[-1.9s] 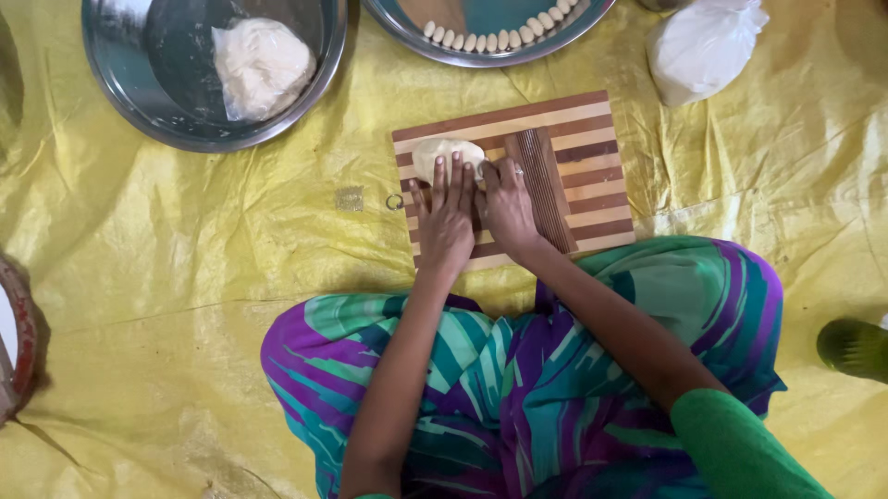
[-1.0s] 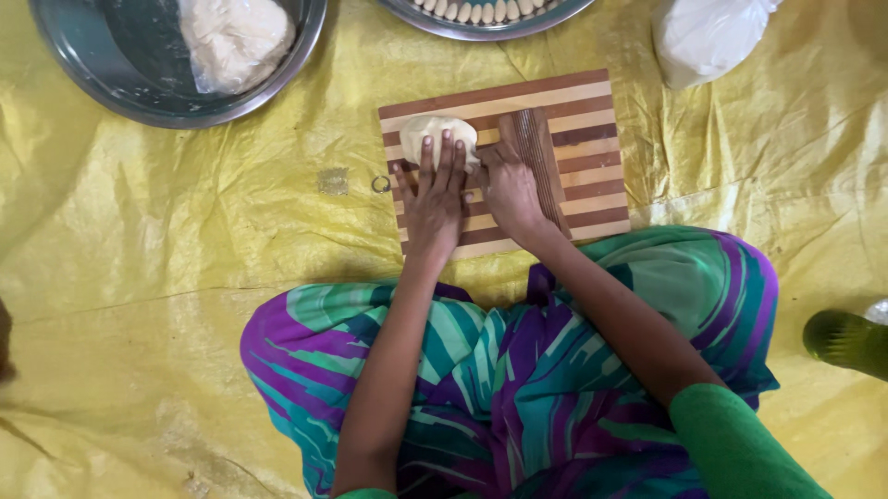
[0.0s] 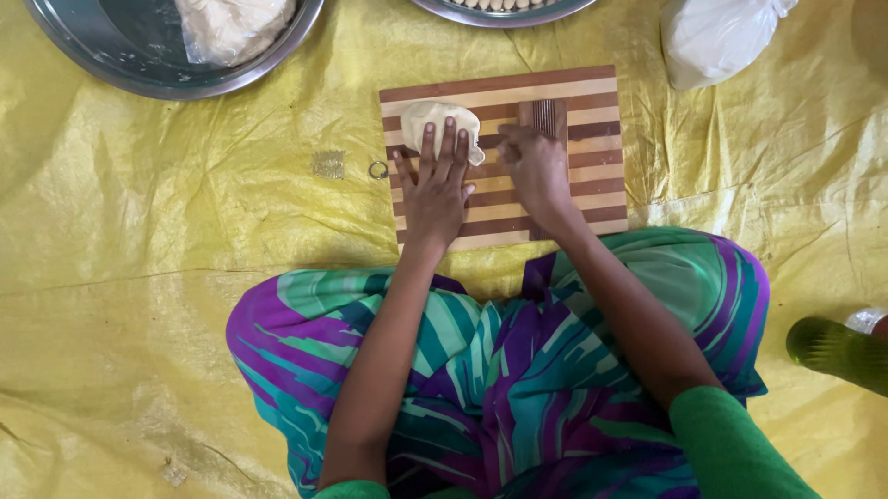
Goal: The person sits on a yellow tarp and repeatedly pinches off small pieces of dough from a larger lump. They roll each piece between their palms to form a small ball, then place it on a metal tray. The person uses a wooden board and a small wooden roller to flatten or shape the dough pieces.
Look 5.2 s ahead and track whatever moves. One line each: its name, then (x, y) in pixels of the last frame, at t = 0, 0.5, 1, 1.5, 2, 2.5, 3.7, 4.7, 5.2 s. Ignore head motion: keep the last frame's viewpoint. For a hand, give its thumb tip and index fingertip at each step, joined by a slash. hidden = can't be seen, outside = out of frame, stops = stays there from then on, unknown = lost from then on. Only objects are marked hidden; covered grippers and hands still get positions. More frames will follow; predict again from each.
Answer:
small dough piece: (477, 157) (481, 158) (486, 163) (488, 161) (483, 163) (483, 162) (508, 205) (526, 257) (513, 228)
left hand: (475, 186)/(464, 130) (479, 189)/(475, 134) (494, 203)/(480, 136) (484, 190)/(482, 137) (481, 190)/(480, 137) (471, 187)/(480, 138) (503, 192)/(506, 181) (519, 226)/(521, 226) (509, 207)/(513, 205)
right hand: (504, 143)/(501, 130) (487, 154)/(485, 150) (489, 163)/(488, 154) (489, 162)/(488, 151) (487, 168)/(490, 165) (484, 167)/(487, 155) (515, 211)/(520, 198) (521, 281)/(532, 264) (521, 238)/(519, 226)

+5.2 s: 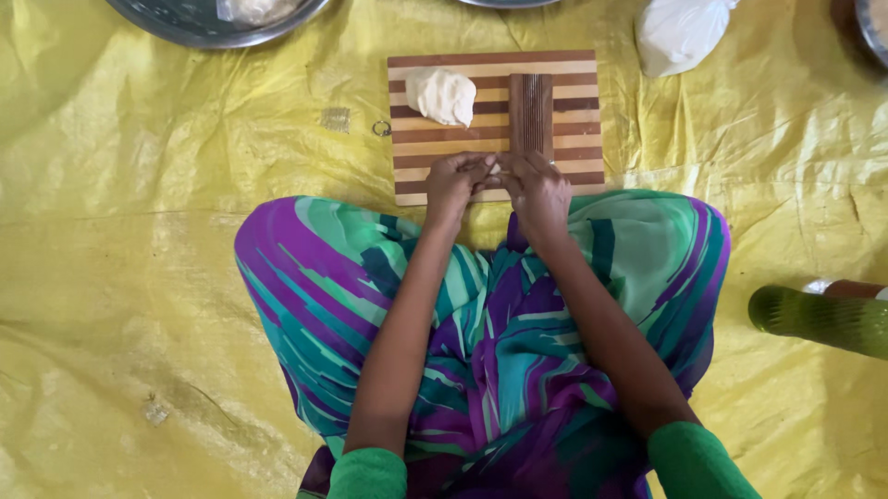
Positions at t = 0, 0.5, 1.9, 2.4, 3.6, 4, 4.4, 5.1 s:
small dough piece: (494, 168) (478, 158) (420, 129) (464, 151) (466, 155) (449, 147) stops
left hand: (491, 158)/(494, 160) (488, 161)/(488, 152) (430, 127)/(422, 113) (471, 146)/(478, 142) (464, 161)/(462, 153) (452, 148)/(450, 142) stops
right hand: (500, 173)/(500, 162) (493, 162)/(493, 159) (482, 155)/(464, 117) (481, 164)/(480, 146) (479, 150)/(479, 153) (488, 141)/(493, 138) (491, 139)/(483, 128) (498, 145)/(479, 130)

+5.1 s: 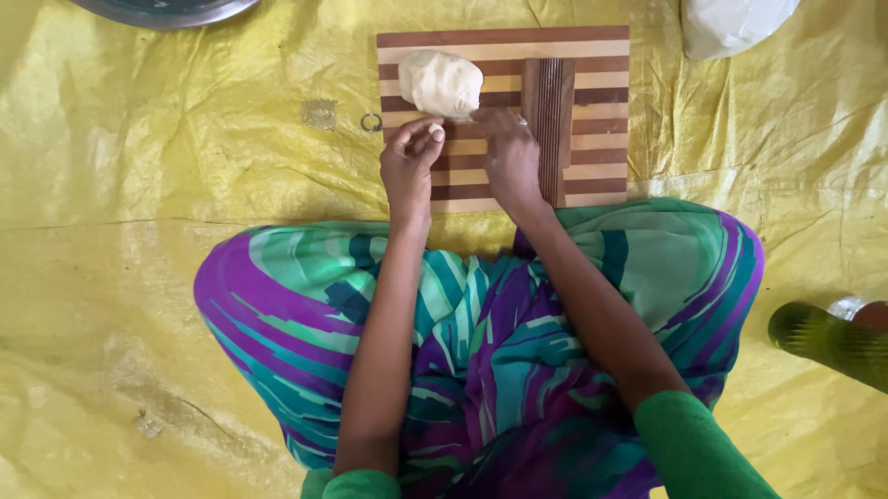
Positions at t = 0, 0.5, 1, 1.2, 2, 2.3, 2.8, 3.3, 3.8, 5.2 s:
small dough piece: (436, 130) (480, 161) hidden hidden hidden hidden hidden hidden hidden (608, 175)
left hand: (441, 134)/(436, 124) (475, 163)/(460, 126) (525, 222)/(536, 164) (551, 270)/(565, 187) (497, 258)/(540, 164) (477, 235)/(514, 149) (465, 203)/(507, 111) (492, 202)/(542, 113) (487, 189)/(504, 119) (503, 189)/(514, 199)
right hand: (494, 135)/(473, 117) (487, 172)/(489, 159) (558, 304)/(580, 208) (597, 393)/(599, 234) outside/(587, 315) (641, 494)/(613, 298) (647, 398)/(623, 225) (642, 381)/(625, 207) (644, 385)/(612, 207) (611, 175)/(618, 159)

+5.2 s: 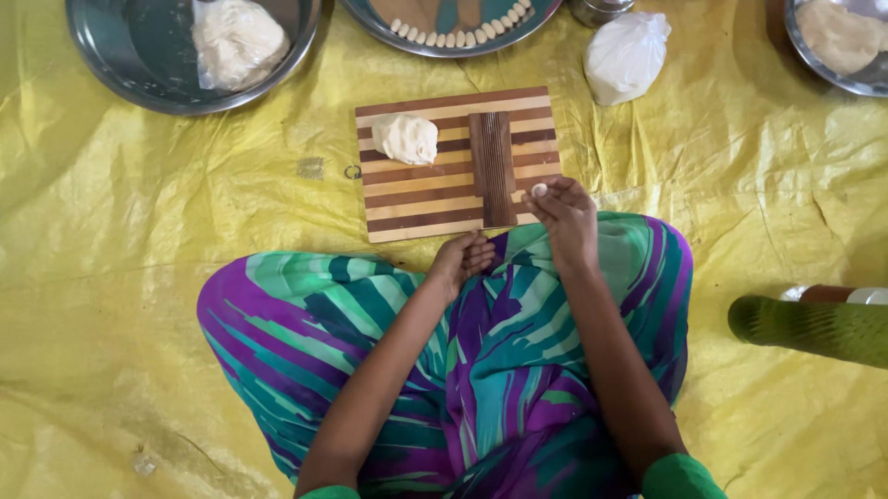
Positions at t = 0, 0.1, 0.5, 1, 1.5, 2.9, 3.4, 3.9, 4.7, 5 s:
small dough piece: (540, 190) (542, 186) (518, 208) (500, 204) (498, 138) (484, 153) (481, 148) (478, 136) (476, 127) (478, 127)
ridged wooden paddle: (493, 168) (493, 168) (493, 168) (471, 163) (478, 165) (477, 166) (475, 163) (474, 160) stops
left hand: (473, 229)/(484, 239) (476, 226)/(487, 234) (488, 223)/(479, 212) (471, 207)/(459, 201) (481, 209)/(471, 206) stops
right hand: (541, 189)/(545, 178) (543, 192)/(541, 178) (511, 210)/(512, 210) (500, 199)/(492, 195) (500, 138)/(498, 129) (489, 147)/(488, 121) (483, 119)/(480, 111) (481, 111)/(476, 101) (486, 141)/(477, 115) (482, 134)/(475, 112)

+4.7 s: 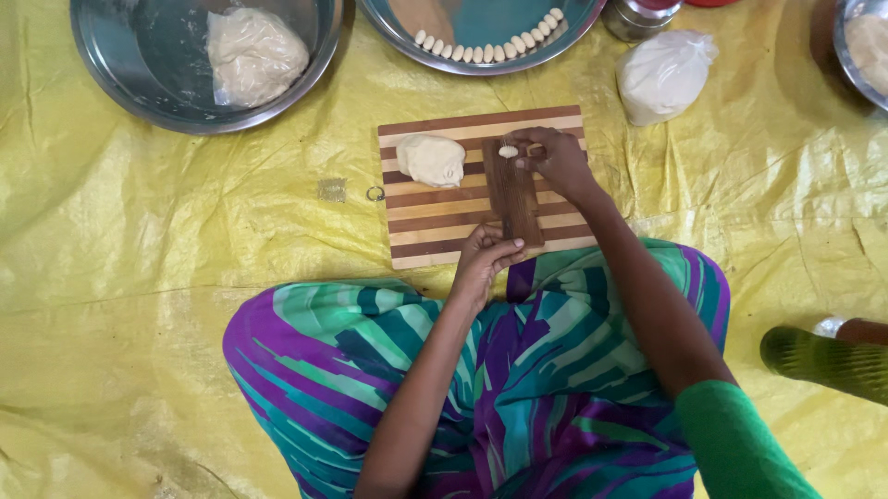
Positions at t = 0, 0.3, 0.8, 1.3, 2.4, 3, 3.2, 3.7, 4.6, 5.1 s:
small dough piece: (508, 151) (510, 151) (506, 151) (505, 150) (494, 192) (493, 226) (477, 241) hidden hidden hidden
left hand: (516, 242)/(501, 238) (515, 242)/(502, 238) (514, 245)/(504, 242) (517, 247)/(505, 242) (491, 232)/(489, 223) (476, 217)/(470, 204) (466, 211)/(473, 189) (401, 222)/(443, 184) (399, 234)/(441, 189) (399, 227)/(450, 186)
right hand: (518, 166)/(509, 139) (514, 158)/(507, 134) (515, 146)/(508, 137) (516, 149)/(509, 141) (506, 195)/(499, 183) (494, 232)/(495, 217) (487, 245)/(478, 233) (457, 270)/(448, 240) (458, 298)/(454, 280) (459, 288)/(458, 266)

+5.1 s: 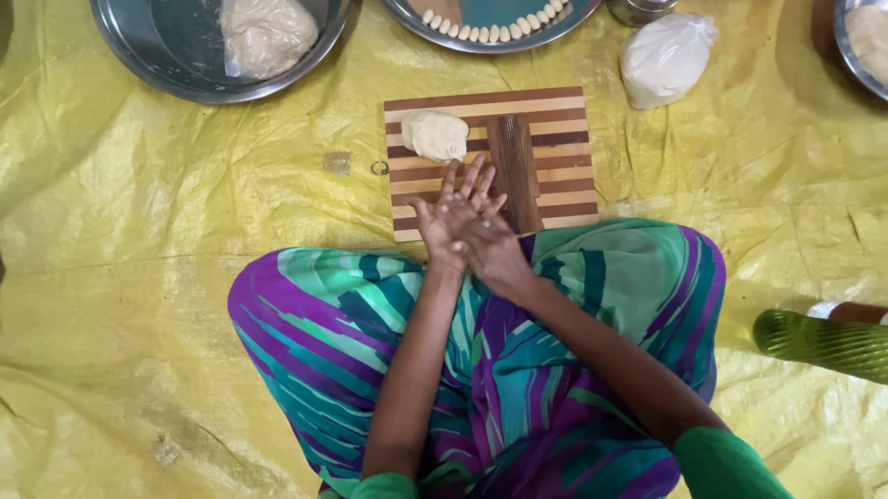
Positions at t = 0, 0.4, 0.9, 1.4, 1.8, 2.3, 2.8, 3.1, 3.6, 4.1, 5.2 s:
small dough piece: hidden hidden (462, 221) (462, 224) (463, 226) (463, 228) (535, 181) (546, 178) (547, 180) (548, 181) hidden
left hand: (402, 195)/(453, 157) (407, 200)/(457, 160) (404, 198)/(452, 153) (406, 198)/(453, 156) (390, 195)/(442, 154) (407, 201)/(452, 169) (494, 216)/(492, 207) (503, 216)/(500, 206) stops
right hand: (459, 256)/(458, 236) (458, 263)/(451, 235) (467, 258)/(461, 225) (457, 272)/(446, 240) (457, 273)/(450, 244) (478, 235)/(463, 220) (543, 181)/(534, 175) (546, 175)/(541, 171) (548, 177)/(544, 171) (548, 178)/(544, 173) (560, 190)/(551, 183)

